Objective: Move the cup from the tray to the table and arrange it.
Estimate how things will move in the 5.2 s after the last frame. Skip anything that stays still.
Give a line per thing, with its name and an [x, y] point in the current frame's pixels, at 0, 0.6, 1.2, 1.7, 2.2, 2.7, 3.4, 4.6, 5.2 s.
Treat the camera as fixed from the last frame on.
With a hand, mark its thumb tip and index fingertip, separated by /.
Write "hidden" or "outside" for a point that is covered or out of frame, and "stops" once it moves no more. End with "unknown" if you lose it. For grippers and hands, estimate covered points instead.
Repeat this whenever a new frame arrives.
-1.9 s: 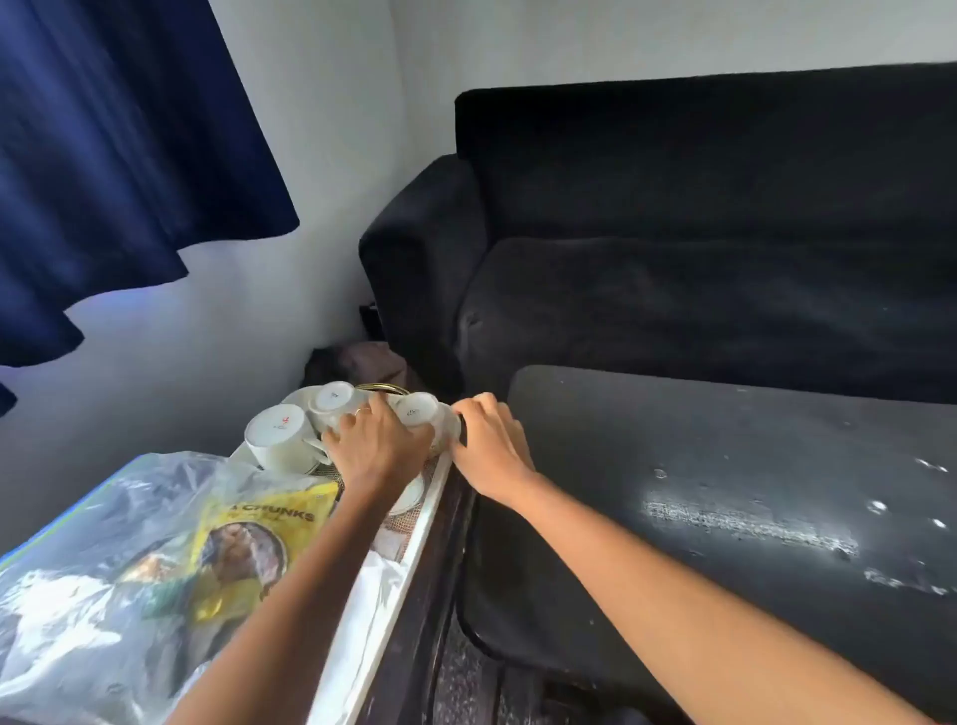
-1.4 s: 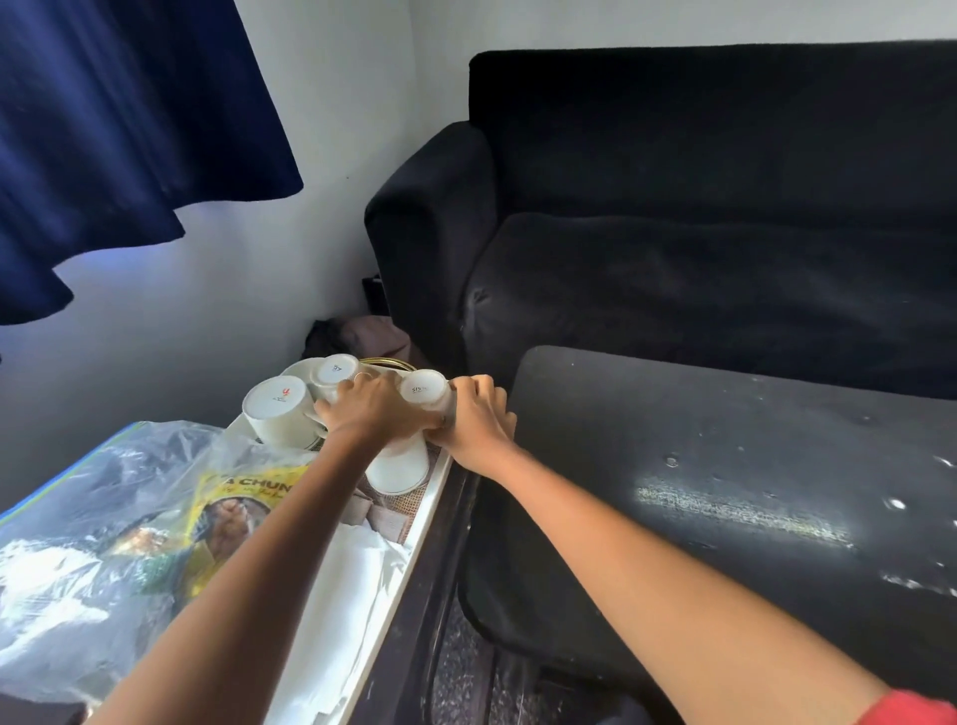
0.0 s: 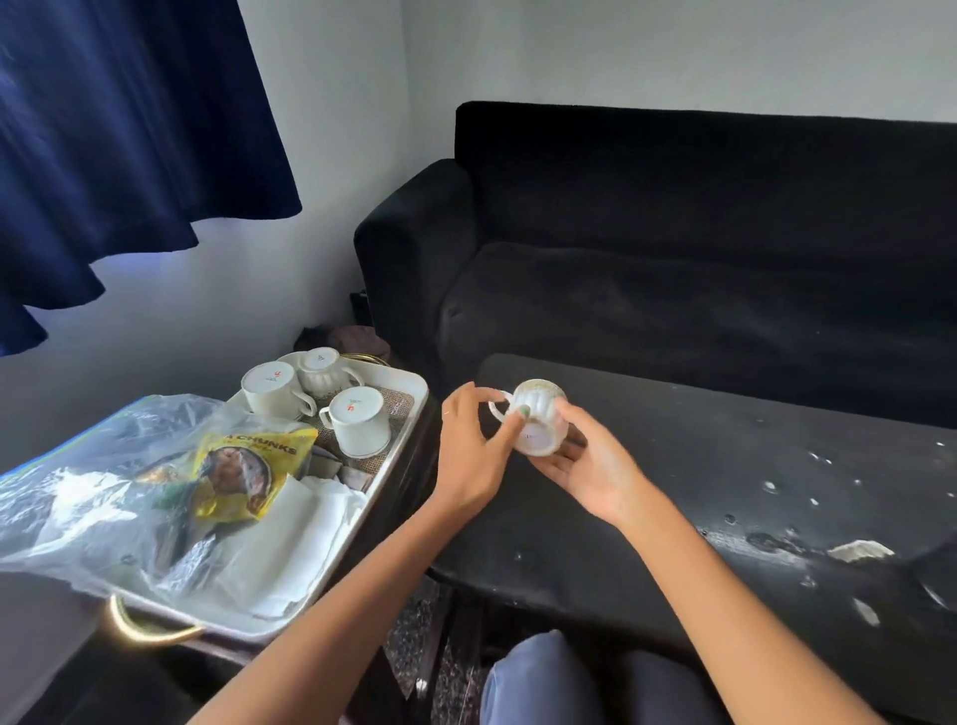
small gold-patterned white teacup: [537, 417] [589, 451] [606, 482] [606, 484] [608, 492] stops
gold-patterned white teacup: [321, 372] [321, 372] [321, 372] [321, 372] [321, 372] [321, 372] [326, 371] [356, 335] [553, 375]
left hand: [524, 412]/[504, 394] [583, 467]/[575, 432] [593, 513]/[587, 467] [596, 513]/[593, 467] [576, 494]/[560, 439] [468, 409]/[464, 384] [329, 372]/[317, 342] [381, 335]/[337, 311] [582, 384]/[533, 346]
right hand: [551, 405]/[537, 409] [594, 480]/[588, 429] [601, 519]/[612, 467] [602, 514]/[610, 468] [615, 489]/[632, 444] [500, 428]/[502, 400] [364, 371]/[374, 372] [400, 346]/[398, 343] [576, 357]/[557, 393]

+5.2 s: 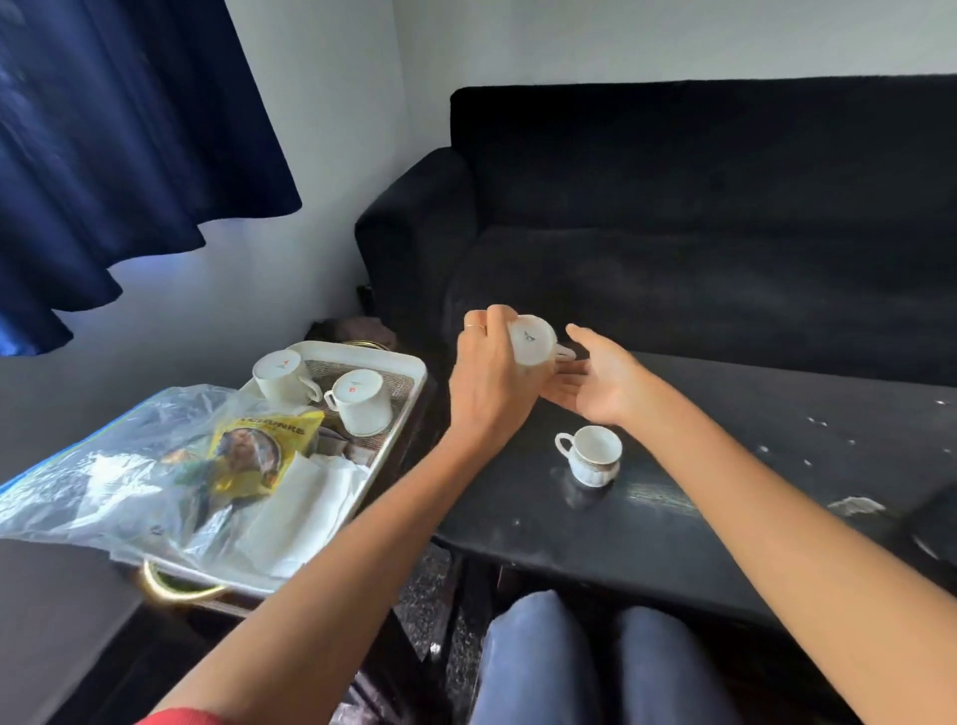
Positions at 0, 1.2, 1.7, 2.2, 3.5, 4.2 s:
gold-patterned white teacup: [531, 345] [681, 445] [668, 459] [659, 464] stops
left hand: [560, 352]/[513, 320] [673, 463]/[663, 429] [662, 480]/[645, 432] [655, 483]/[637, 436] [445, 401]/[412, 346] [376, 414]/[353, 396]
right hand: [558, 330]/[542, 364] [699, 481]/[681, 414] [676, 493]/[663, 433] [657, 492]/[656, 435] [474, 407]/[474, 352] [365, 414]/[381, 376]

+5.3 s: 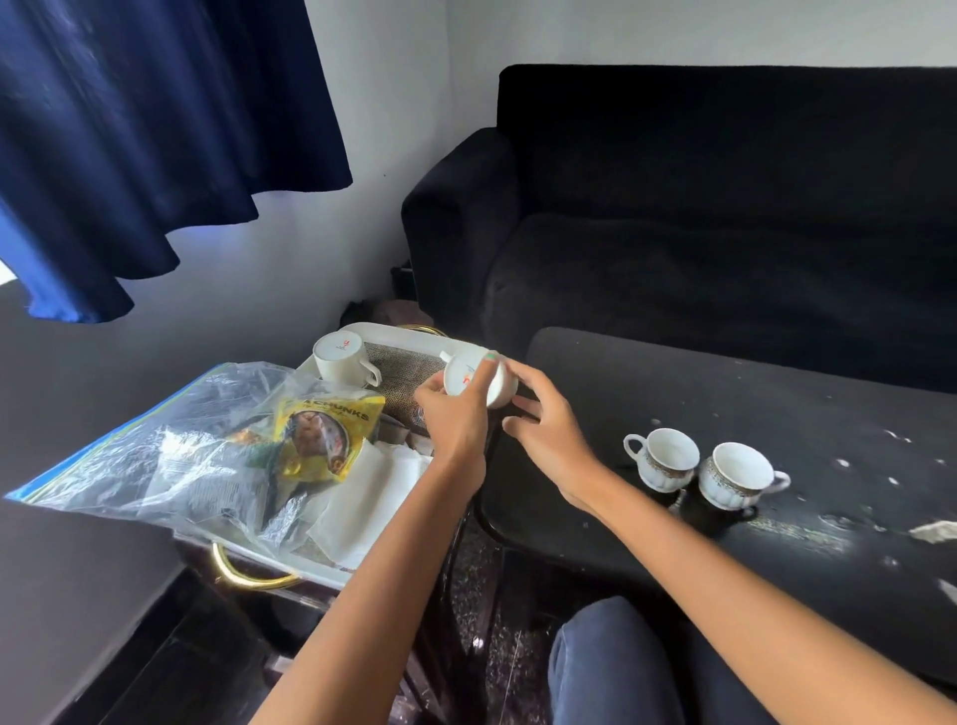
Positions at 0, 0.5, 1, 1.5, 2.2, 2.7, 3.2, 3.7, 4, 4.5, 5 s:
plain white mug: [478, 378] [545, 387] [609, 420] [649, 497] [676, 507] stops
plain white mug: [341, 360] [341, 360] [341, 360] [341, 360] [341, 360] [341, 360] [341, 360] [341, 360] [341, 360] [345, 359] [415, 371]
left hand: [497, 360]/[462, 373] [567, 385]/[540, 373] [625, 416]/[619, 414] [662, 528]/[634, 461] [676, 529]/[658, 467] [672, 528]/[652, 461] [597, 428]/[597, 411] [466, 429]/[438, 396] [472, 431]/[430, 398] [459, 442]/[420, 406] [471, 433]/[427, 405]
right hand: [505, 424]/[497, 361] [577, 394]/[557, 415] [628, 420]/[608, 412] [650, 536]/[655, 463] [668, 548]/[687, 484] [668, 548]/[694, 475] [665, 437]/[671, 430] [462, 382]/[456, 367] [389, 376]/[396, 357] [371, 378]/[377, 380] [450, 373]/[447, 375]

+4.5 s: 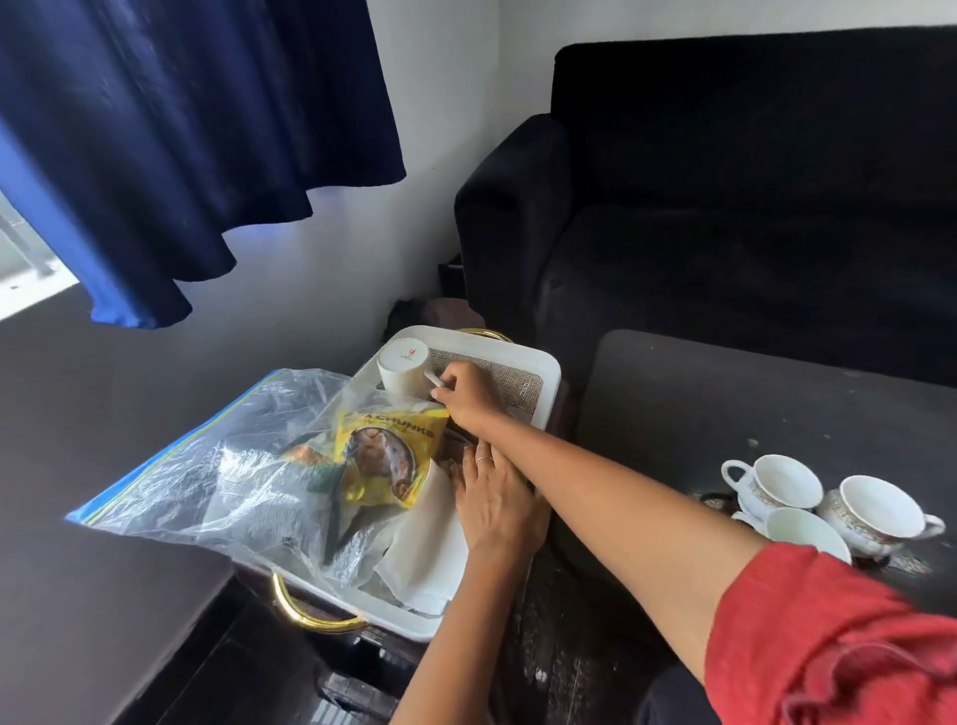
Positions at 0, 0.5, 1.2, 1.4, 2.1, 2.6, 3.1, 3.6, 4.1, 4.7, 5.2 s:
plain white mug: [405, 368] [483, 383] [640, 403] [648, 415] [721, 434] [823, 512] outside [938, 610] [892, 589] [885, 580] [885, 585]
left hand: [536, 466]/[490, 422] [550, 457]/[497, 421] [587, 413]/[625, 420] [620, 375]/[650, 408] [763, 439]/[747, 422] [849, 521]/[822, 458] outside/[950, 522] outside/[914, 534] [909, 615]/[877, 525] [897, 599]/[871, 508] [767, 474]/[725, 427]
right hand: [434, 388]/[440, 391] [524, 386]/[520, 389] [690, 428]/[694, 423] [698, 446]/[707, 434] [765, 435]/[720, 433] [868, 554]/[836, 451] outside outside/[935, 558] [899, 637]/[900, 538] [892, 629]/[915, 525] [880, 513]/[894, 470]

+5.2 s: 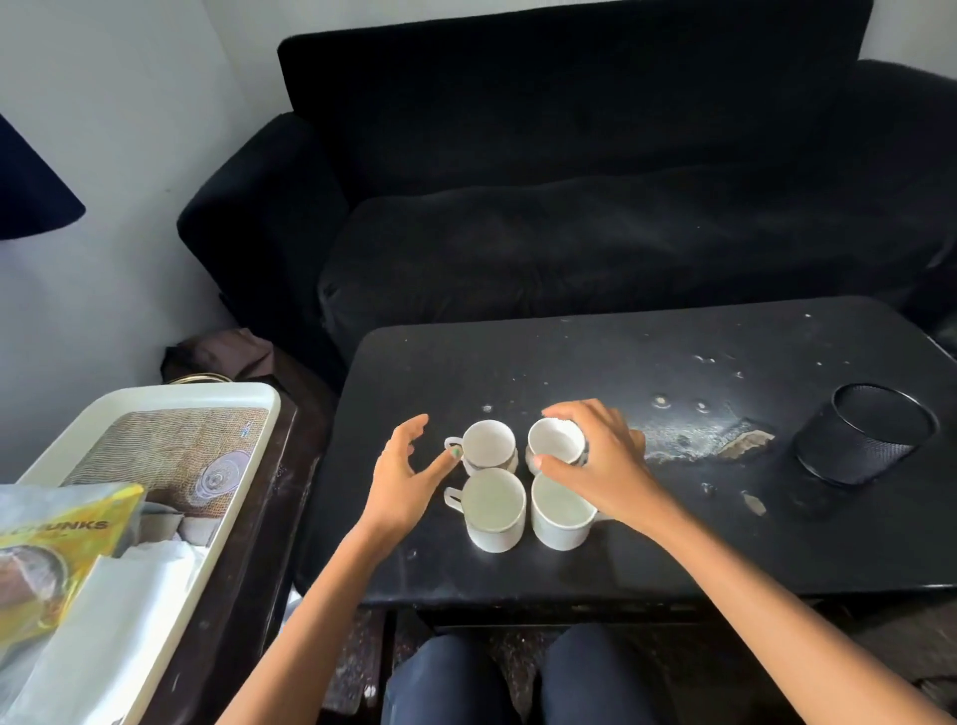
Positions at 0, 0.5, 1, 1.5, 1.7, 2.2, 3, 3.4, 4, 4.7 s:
small gold-patterned white teacup: [489, 448] [488, 448] [488, 430] [491, 377] [491, 363] [493, 350] stops
gold-patterned white teacup: [555, 445] [555, 445] [555, 445] [555, 445] [555, 445] [555, 445] [555, 445] [555, 445] [555, 406] [550, 354]
left hand: [457, 447]/[428, 412] [476, 467]/[448, 427] [490, 448]/[475, 424] [492, 391]/[480, 373] [491, 378]/[481, 355] [487, 368]/[471, 340] [494, 428]/[497, 412] [508, 444]/[530, 441] [523, 422]/[548, 393] [546, 386]/[531, 344]
right hand: [534, 455]/[541, 413] [498, 459]/[495, 416] [499, 440]/[488, 406] [505, 386]/[503, 363] [503, 371]/[502, 347] [502, 356]/[502, 335] [573, 432]/[562, 411] [572, 452]/[562, 424] [573, 412]/[568, 386] [565, 352]/[559, 332]

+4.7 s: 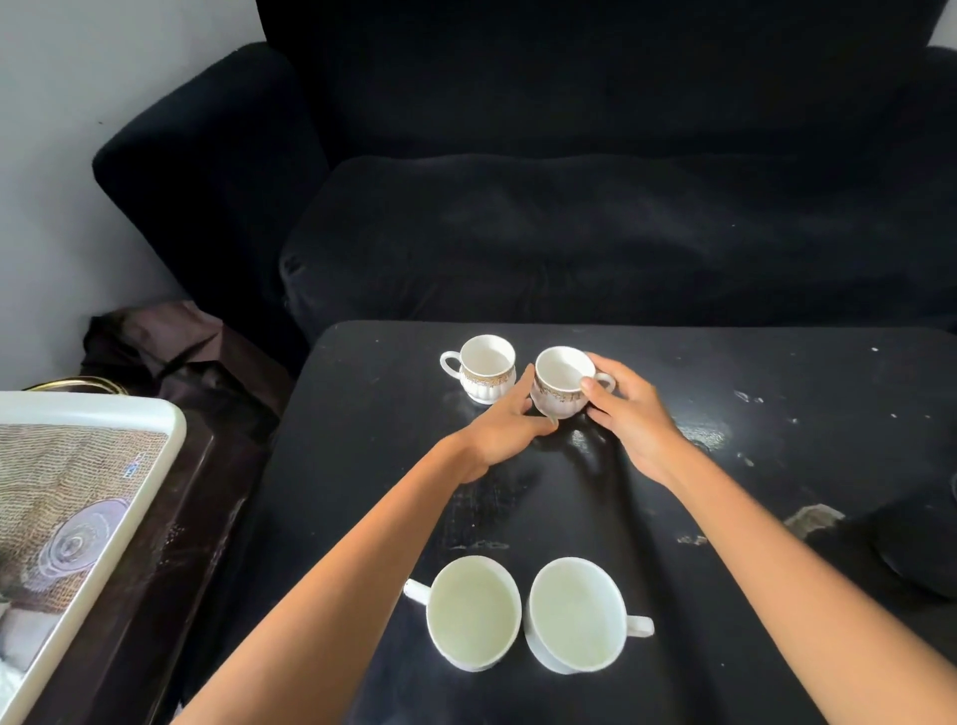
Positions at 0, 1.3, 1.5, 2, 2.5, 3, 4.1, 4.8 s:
plain white mug: [473, 613] [473, 613] [474, 613] [476, 537] [477, 446] [478, 435] stops
plain white mug: [574, 614] [574, 614] [574, 614] [574, 614] [574, 614] [574, 614] [577, 576] [567, 458]
left hand: [555, 427]/[538, 364] [427, 660]/[464, 640] [467, 696]/[469, 615] [480, 597]/[433, 515] [485, 503]/[440, 440] [479, 507]/[426, 452] [561, 694]/[535, 562] [581, 548]/[532, 454]
right hand: [582, 381]/[576, 354] [498, 640]/[519, 535] [474, 647]/[501, 539] [473, 553]/[497, 476] [481, 467]/[481, 408] [498, 464]/[528, 405] [566, 622]/[623, 525] [566, 481]/[618, 402]

